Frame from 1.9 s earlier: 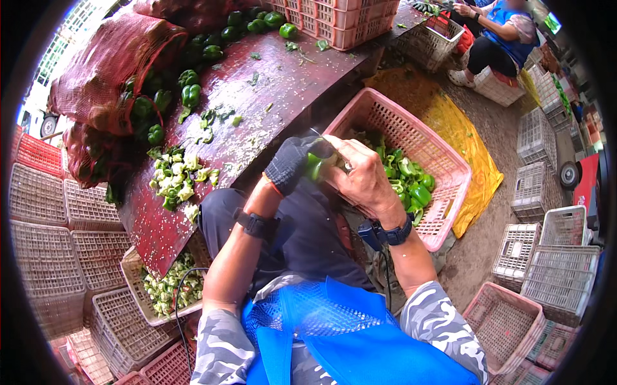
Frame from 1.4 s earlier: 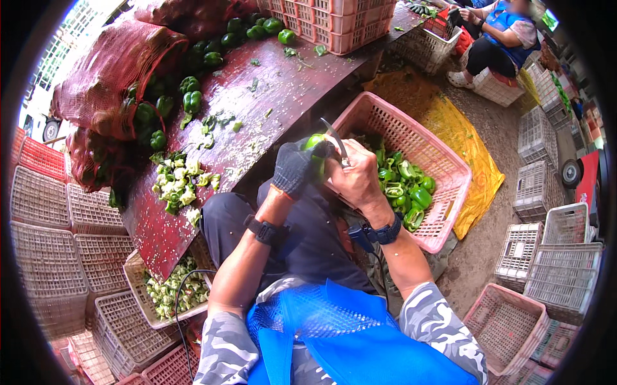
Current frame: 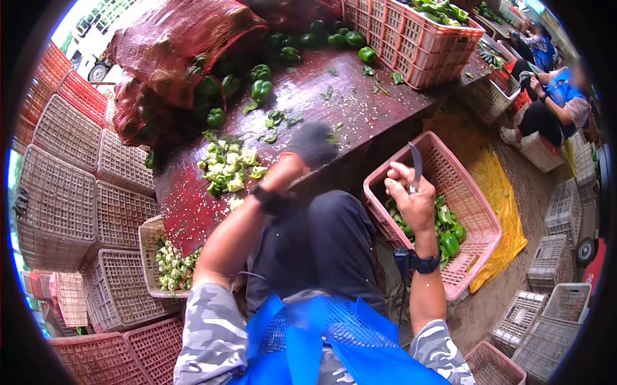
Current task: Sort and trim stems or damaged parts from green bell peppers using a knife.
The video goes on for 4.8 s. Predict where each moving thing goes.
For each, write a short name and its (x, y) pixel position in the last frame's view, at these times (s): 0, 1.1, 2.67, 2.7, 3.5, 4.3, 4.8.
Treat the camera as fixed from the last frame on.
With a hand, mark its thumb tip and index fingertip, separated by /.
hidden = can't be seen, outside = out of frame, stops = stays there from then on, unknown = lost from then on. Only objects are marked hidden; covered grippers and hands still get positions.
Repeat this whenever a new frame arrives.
curved knife: (416, 167) (356, 145) (372, 187) (389, 180) (413, 164) (439, 175) (455, 205)
green bell pepper with stem: (261, 90) (285, 116) (356, 147) (358, 151) (378, 164) (383, 172) (383, 173)
left hand: (332, 147)/(328, 147) (284, 124)/(289, 123) (362, 155)/(364, 140) (359, 154)/(367, 143) (380, 173)/(379, 152) (375, 170)/(373, 164) (390, 180)/(387, 179)
right hand: (391, 184)/(393, 166) (340, 171)/(350, 141) (375, 196)/(370, 198) (380, 195)/(373, 194) (383, 174)/(387, 154) (405, 177)/(402, 164) (433, 192)/(453, 168)

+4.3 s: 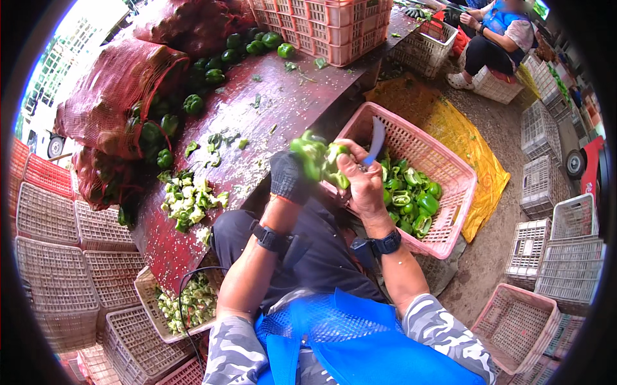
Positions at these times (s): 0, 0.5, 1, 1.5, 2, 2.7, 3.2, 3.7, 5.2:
curved knife: (376, 142) (403, 166) (330, 153) (361, 145) (405, 126) (332, 151) (343, 160) (331, 150) (228, 188)
green bell pepper with stem: (319, 159) (318, 160) (320, 172) (323, 166) (363, 166) hidden hidden hidden hidden
large green bell pepper: (170, 124) (170, 124) (170, 124) (170, 124) (170, 124) (170, 124) (177, 136) (183, 146) (195, 199)
left hand: (315, 159)/(312, 154) (329, 164)/(327, 164) (320, 180)/(317, 175) (330, 173)/(322, 168) (359, 136)/(358, 112) (172, 151)/(171, 151) (180, 118)/(178, 118) (188, 144)/(179, 146) (161, 207)/(177, 185)
right hand: (340, 157)/(335, 144) (374, 161)/(388, 130) (332, 176)/(330, 157) (339, 160)/(351, 151) (370, 145)/(376, 129) (320, 170)/(318, 159) (331, 176)/(330, 166) (318, 170)/(315, 161) (228, 201)/(223, 191)

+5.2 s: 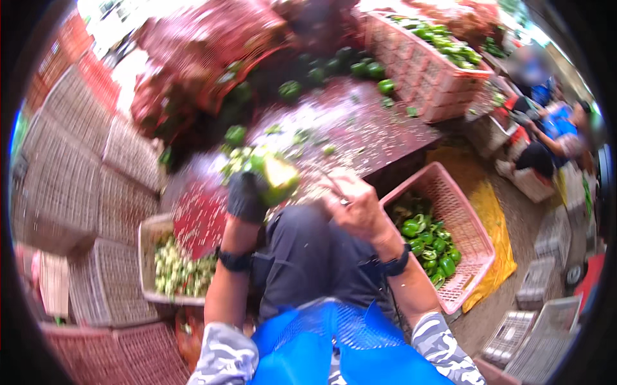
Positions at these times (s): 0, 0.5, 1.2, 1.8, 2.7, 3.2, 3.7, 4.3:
curved knife: (333, 185) (275, 211) (275, 217) hidden hidden (253, 150) (304, 174) (378, 184)
large green bell pepper: (276, 178) (259, 187) (265, 194) (266, 204) (272, 218) (240, 210) (275, 200) (342, 199)
blemished pepper offcut: hidden hidden hidden hidden hidden (260, 122) (265, 105) (265, 105)
left hand: (243, 169)/(261, 157) (239, 183)/(246, 183) (250, 195)/(251, 194) (263, 202)/(257, 194) (267, 215)/(259, 204) (224, 203)/(233, 197) (265, 196)/(265, 176) (346, 192)/(347, 176)
right hand: (327, 196)/(325, 185) (287, 207)/(283, 199) (288, 208)/(282, 195) (285, 207)/(284, 198) (274, 207)/(274, 196) (254, 175)/(266, 180) (278, 199)/(280, 172) (350, 211)/(356, 187)

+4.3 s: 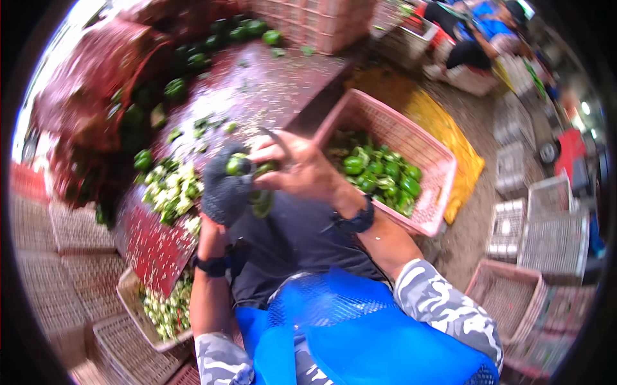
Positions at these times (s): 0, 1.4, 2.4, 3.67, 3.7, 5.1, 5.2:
curved knife: (277, 144) (366, 124) (339, 121) (305, 119) (311, 113) (331, 118) (321, 117)
large green bell pepper: (250, 176) (335, 159) (333, 163) hidden hidden hidden hidden
small green bell pepper: (144, 160) (144, 160) (144, 160) (262, 127) (269, 127) (285, 139) (291, 146)
left hand: (253, 166)/(247, 150) (336, 129)/(330, 123) (238, 144)/(237, 142) (261, 129)/(261, 110) (273, 131)/(275, 112) (293, 143)/(288, 115) (299, 148)/(298, 116)
right hand: (260, 187)/(254, 159) (342, 139)/(337, 129) (330, 138)/(331, 134) (273, 149)/(278, 116) (279, 148)/(283, 115) (325, 132)/(307, 133) (309, 129)/(302, 124)

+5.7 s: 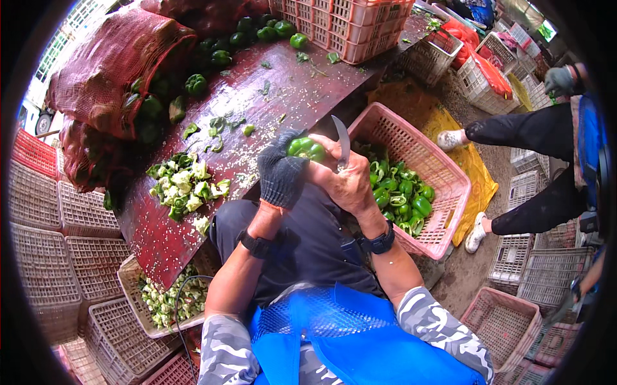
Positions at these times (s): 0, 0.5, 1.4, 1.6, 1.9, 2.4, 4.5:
curved knife: (342, 141) (365, 139) (349, 146) (345, 147) (340, 150) (376, 129) (360, 142)
small green bell pepper: (307, 151) (325, 156) (328, 168) (329, 157) (325, 150) (326, 130) (306, 132)
left hand: (304, 154)/(299, 134) (313, 160)/(318, 147) (331, 174)/(330, 167) (331, 158)/(331, 149) (327, 151)/(325, 144) (344, 131)/(336, 133) (311, 133)/(304, 134)
right hand: (309, 165)/(312, 138) (332, 164)/(325, 152) (339, 176)/(334, 150) (337, 168)/(334, 144) (335, 163)/(334, 146) (351, 138)/(354, 125) (321, 155)/(324, 146)

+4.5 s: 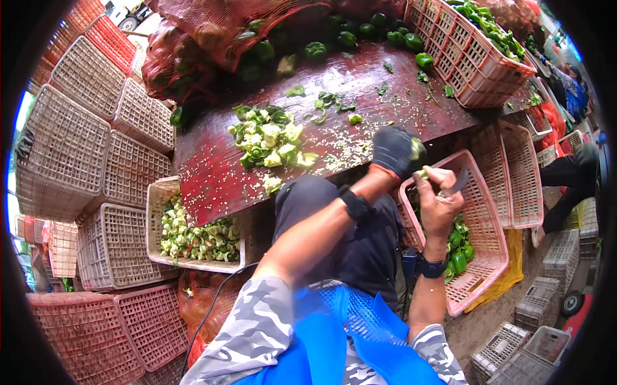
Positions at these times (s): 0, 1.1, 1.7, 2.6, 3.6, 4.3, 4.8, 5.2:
curved knife: (457, 184) (431, 171) (438, 166) (450, 176) hidden (250, 103) (380, 119) hidden
pile of pepper cores and scraps: (269, 138) (269, 138) (269, 138) (269, 138) (256, 153) (175, 222) stops
blemished pepper offcut: (286, 65) (286, 65) (286, 65) (269, 81) hidden hidden hidden hidden
left hand: (413, 152)/(407, 149) (300, 94)/(292, 95) (396, 162)/(413, 153) (280, 68)/(287, 68) (251, 139)/(255, 124) (182, 183)/(184, 171) (309, 183)/(305, 177) (255, 114)/(250, 98)
right hand: (419, 177)/(426, 171) (416, 181)/(419, 172) (409, 173)/(419, 152) (433, 182)/(439, 173) (287, 163)/(271, 126) (260, 123)/(260, 109) (373, 145)/(381, 121) (326, 134)/(328, 89)

